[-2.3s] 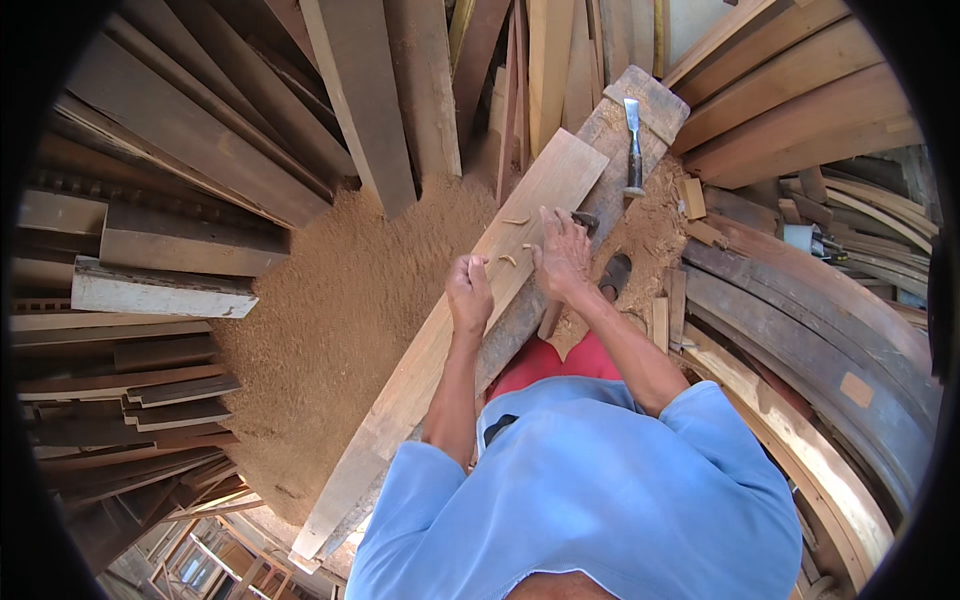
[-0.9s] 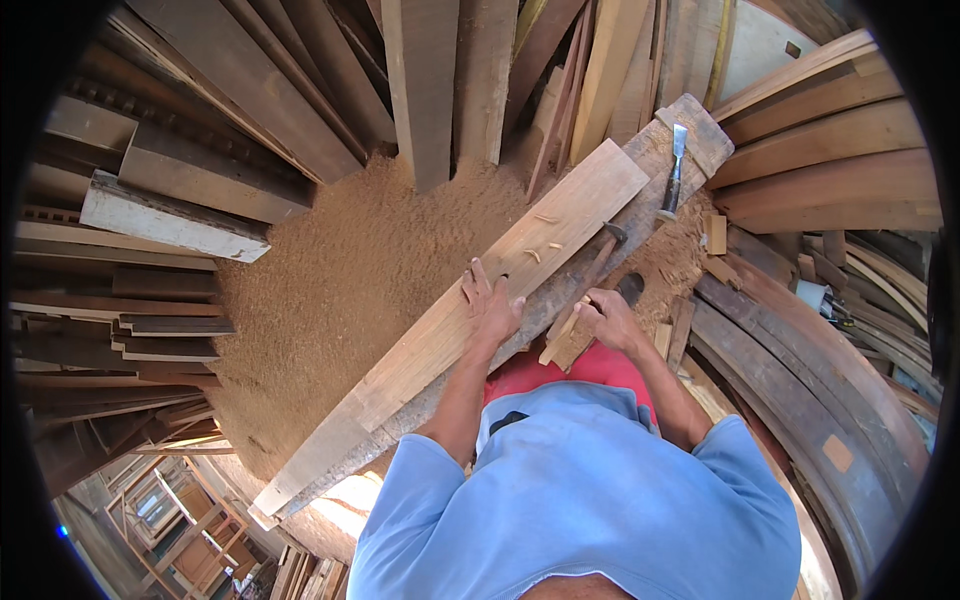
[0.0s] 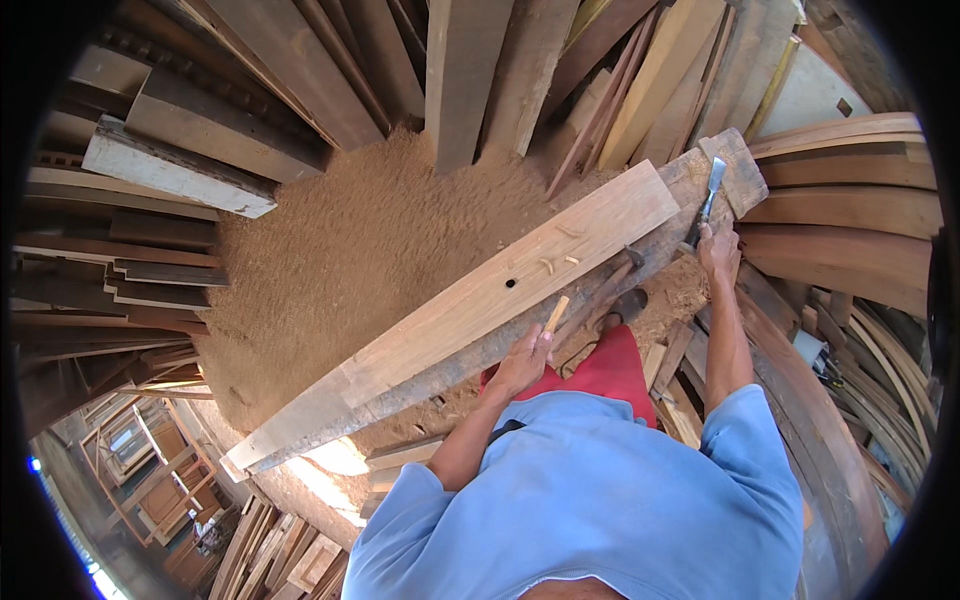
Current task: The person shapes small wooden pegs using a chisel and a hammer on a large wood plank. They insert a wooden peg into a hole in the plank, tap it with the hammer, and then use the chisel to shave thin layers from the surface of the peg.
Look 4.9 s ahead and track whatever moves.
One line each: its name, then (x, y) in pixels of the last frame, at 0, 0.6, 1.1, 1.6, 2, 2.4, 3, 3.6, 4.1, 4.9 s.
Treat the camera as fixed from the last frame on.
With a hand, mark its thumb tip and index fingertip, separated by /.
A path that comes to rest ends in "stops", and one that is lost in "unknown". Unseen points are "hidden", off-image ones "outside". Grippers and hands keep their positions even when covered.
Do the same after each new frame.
metal chisel with dark handle: (706, 207) (712, 220) (636, 346) (520, 416) (477, 465) (467, 506) (536, 496) (555, 480) (554, 432) (573, 379)
tapered wooden peg: (554, 319) (557, 305) (545, 290) (492, 271) (472, 251) (471, 305) (409, 331) (466, 324) (460, 315) (497, 294)
left hand: (548, 334)/(545, 341) (556, 325)/(559, 324) (534, 288)/(556, 290) (483, 272)/(516, 272) (451, 288)/(489, 281) (450, 344)/(473, 325) (386, 342)/(434, 344) (440, 326)/(490, 311) (465, 313)/(466, 295) (506, 302)/(512, 286)
right hand: (705, 223)/(721, 220) (696, 237)/(703, 237) (645, 319)/(630, 296) (565, 343)/(526, 313) (471, 376)/(456, 372) (459, 422)/(449, 426) (574, 405)/(555, 402) (584, 397)/(568, 387) (522, 371)/(533, 355) (553, 321)/(552, 319)

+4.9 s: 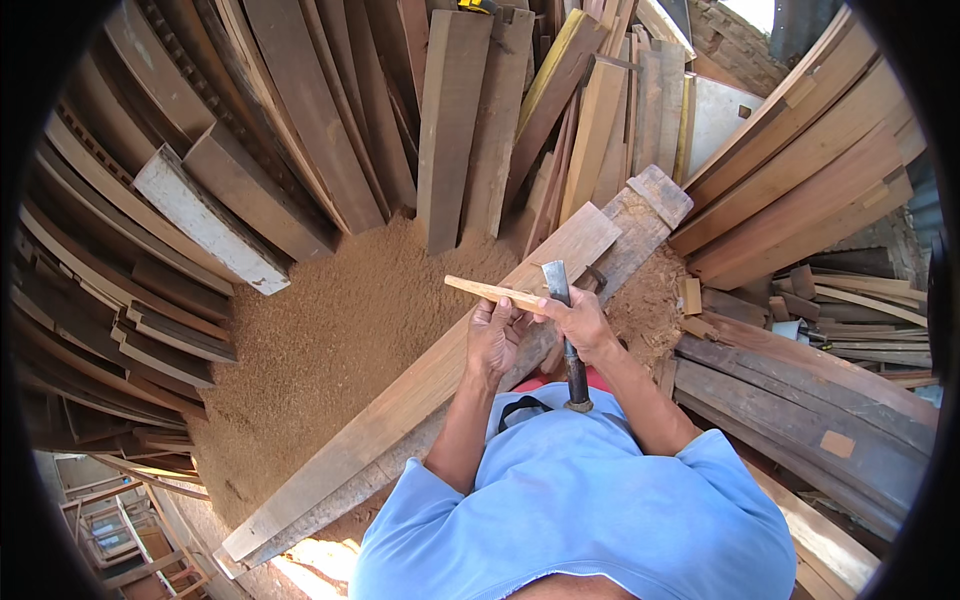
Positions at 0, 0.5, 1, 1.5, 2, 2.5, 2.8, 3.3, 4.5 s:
metal chisel with dark handle: (569, 336) (559, 342) (561, 311) (534, 314) (576, 286) (575, 306) (509, 350) (407, 429) (341, 454)
tapered wooden peg: (497, 294) (467, 299) (422, 345) (438, 429) (467, 422) (453, 440) (364, 496) (293, 572) (241, 550)
left hand: (504, 300)/(507, 290) (476, 302)/(481, 297) (453, 332)/(452, 327) (459, 398)/(457, 391) (484, 388)/(480, 381) (472, 406)/(460, 400) (391, 460)/(377, 456) (316, 544)/(308, 524) (259, 538)/(256, 538)
right hand: (542, 302)/(542, 305) (545, 331)/(546, 337) (545, 308)/(547, 312) (518, 315)/(522, 317) (561, 288)/(568, 291) (560, 308)/(563, 313) (495, 354)/(506, 355) (396, 437)/(406, 436) (334, 453)/(341, 455)

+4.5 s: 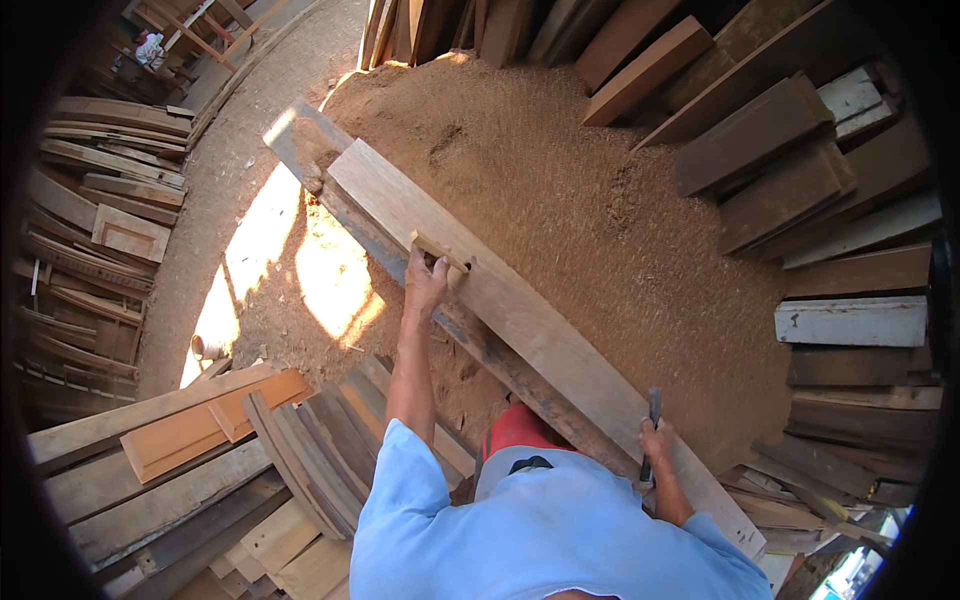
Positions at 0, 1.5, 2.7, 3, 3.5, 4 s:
tapered wooden peg: (437, 252) (468, 258) (470, 265) (470, 265) (470, 265) (452, 274)
left hand: (442, 256)/(434, 244) (464, 276)/(470, 259) (558, 385)/(581, 340) (557, 387)/(602, 351) (536, 371)/(523, 335) (453, 277)/(448, 263)

